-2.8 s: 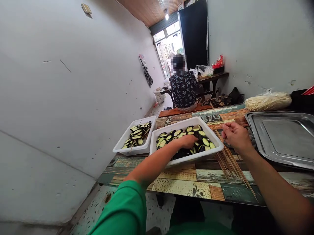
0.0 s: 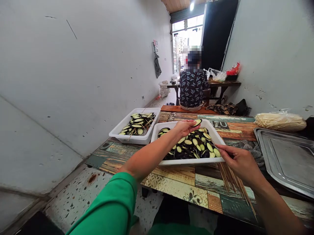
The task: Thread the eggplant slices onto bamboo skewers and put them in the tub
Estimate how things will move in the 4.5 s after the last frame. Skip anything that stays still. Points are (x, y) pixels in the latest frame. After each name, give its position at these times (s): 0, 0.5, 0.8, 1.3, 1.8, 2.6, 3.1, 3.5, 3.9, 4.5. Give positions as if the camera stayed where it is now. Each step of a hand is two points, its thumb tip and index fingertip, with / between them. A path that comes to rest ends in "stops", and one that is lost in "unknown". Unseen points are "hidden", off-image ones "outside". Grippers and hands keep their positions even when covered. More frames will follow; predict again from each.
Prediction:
large oval eggplant slice: (197, 122) (199, 122) (200, 123) (206, 125) (203, 123) (198, 118) (199, 118) (200, 120) (202, 121) (204, 123)
left hand: (196, 123)/(194, 121) (198, 123)/(196, 121) (199, 123)/(197, 122) (204, 126)/(203, 124) (200, 122)/(199, 121) (196, 120)/(195, 119) (196, 120)/(195, 118) (198, 121)/(197, 118) (200, 122)/(199, 120) (203, 123)/(202, 120)

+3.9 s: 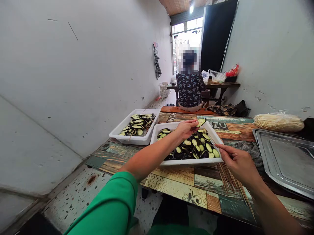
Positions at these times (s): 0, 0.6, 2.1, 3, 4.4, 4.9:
bamboo skewer: (211, 138) (213, 139) (213, 140) (218, 140) (219, 138) (218, 137)
large oval eggplant slice: (201, 122) (203, 124) (202, 123) (213, 131) stops
left hand: (199, 122)/(198, 121) (202, 124)/(201, 121) (201, 123)/(199, 121) (212, 131)/(207, 130) (198, 132)/(203, 128) (195, 142)/(199, 136)

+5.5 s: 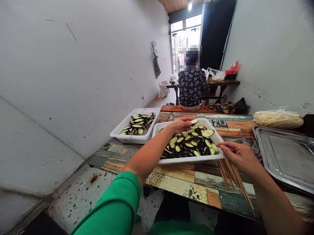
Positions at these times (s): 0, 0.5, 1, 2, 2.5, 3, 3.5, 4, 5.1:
oval eggplant slice: (194, 121) (193, 119) (193, 119) (192, 119) (192, 120) (194, 120) (192, 118) (192, 119) (201, 126)
left hand: (194, 124)/(195, 120) (190, 121)/(192, 120) (190, 120)/(191, 119) (191, 120)/(191, 119) (193, 119)/(190, 119) (195, 120)/(192, 119) (191, 119)/(190, 117) (192, 119)/(190, 118) (202, 126)/(199, 126)

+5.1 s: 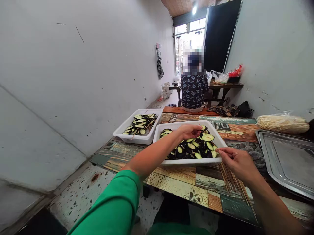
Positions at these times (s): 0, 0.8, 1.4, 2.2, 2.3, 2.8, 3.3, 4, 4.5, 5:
bamboo skewer: (211, 142) (214, 138) (211, 139) (211, 139) (210, 139) (209, 140) (210, 139) (210, 139) (210, 140) (220, 135)
large oval eggplant slice: (208, 137) (211, 134) (209, 136) (208, 137) (208, 137) (207, 138) (208, 137) (208, 137) (208, 138) (218, 130)
oval eggplant slice: (203, 128) (207, 128) (204, 130) (203, 131) (203, 131) (202, 132) (203, 131) (203, 131) (204, 132) (215, 124)
small dark-skinned eggplant slice: hidden hidden (194, 123) (195, 126) (196, 125) (196, 123) (196, 121) (199, 123) (201, 127) (213, 120)
left hand: (203, 128)/(201, 128) (197, 149)/(198, 147) (196, 124)/(196, 125) (197, 128)/(196, 127) (197, 127)/(196, 127) (194, 122)/(196, 122) (194, 122)/(196, 121) (197, 124)/(198, 124) (202, 129)/(201, 127) (209, 137)/(209, 137)
right hand: (219, 151)/(214, 152) (222, 149)/(217, 147) (221, 151)/(215, 150) (220, 151)/(216, 151) (220, 151)/(215, 151) (219, 152)/(214, 152) (220, 151)/(216, 151) (220, 151)/(216, 152) (220, 152)/(215, 152) (227, 147)/(223, 145)

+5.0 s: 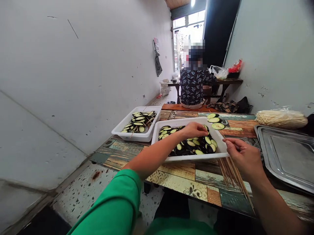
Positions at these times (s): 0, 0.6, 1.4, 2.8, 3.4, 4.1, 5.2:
bamboo skewer: (219, 131) (218, 130) (212, 134) (210, 135) stops
large oval eggplant slice: (218, 126) (216, 127) (210, 131) (208, 132) stops
oval eggplant slice: (214, 120) (212, 120) (205, 125) (204, 127) stops
small dark-skinned eggplant slice: (212, 116) (209, 117) (202, 122) (201, 123) stops
left hand: (209, 133)/(209, 133) (206, 140)/(204, 137) (193, 120)/(195, 120) (196, 121)/(194, 120) (191, 117)/(191, 117) (192, 117)/(194, 117) (196, 117)/(194, 117)
right hand: (226, 142)/(222, 140) (224, 143)/(220, 142) (221, 146)/(216, 145) stops

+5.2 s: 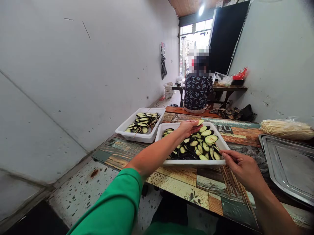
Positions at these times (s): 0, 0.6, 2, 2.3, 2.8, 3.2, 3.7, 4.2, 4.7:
bamboo skewer: (213, 142) (219, 137) (214, 139) (214, 138) (224, 138) (224, 138) (221, 139) (215, 140) (213, 141)
large oval eggplant slice: (211, 139) (217, 133) (216, 144) (216, 144) (225, 141) (225, 141) (222, 142) (218, 144) (216, 145)
oval eggplant slice: (207, 133) (213, 126) (213, 136) (212, 135) (220, 132) (221, 132) (218, 134) (213, 137) (211, 138)
small dark-skinned eggplant slice: (204, 129) (210, 122) (214, 130) (208, 131) (218, 126) (219, 126) (216, 129) (210, 132) (208, 133)
oval eggplant slice: (200, 122) (209, 117) (206, 117) (205, 118) (216, 121) (217, 121) (214, 124) (207, 128) (205, 129)
small eggplant slice: hidden hidden hidden hidden hidden hidden (198, 128) (194, 119) (198, 118)
left hand: (200, 121)/(198, 122) (217, 129)/(218, 132) (214, 125)/(215, 126) (203, 114)/(206, 118) (211, 126)/(212, 126) (206, 152)/(209, 150) (206, 131)/(204, 130) (197, 121)/(195, 118) (197, 119)/(197, 117)
right hand: (223, 154)/(218, 153) (225, 152)/(220, 148) (220, 153)/(216, 151) (221, 153)/(217, 151) (228, 150)/(224, 147) (228, 149)/(224, 147) (226, 150)/(222, 149) (224, 152)/(219, 151) (222, 153)/(218, 152)

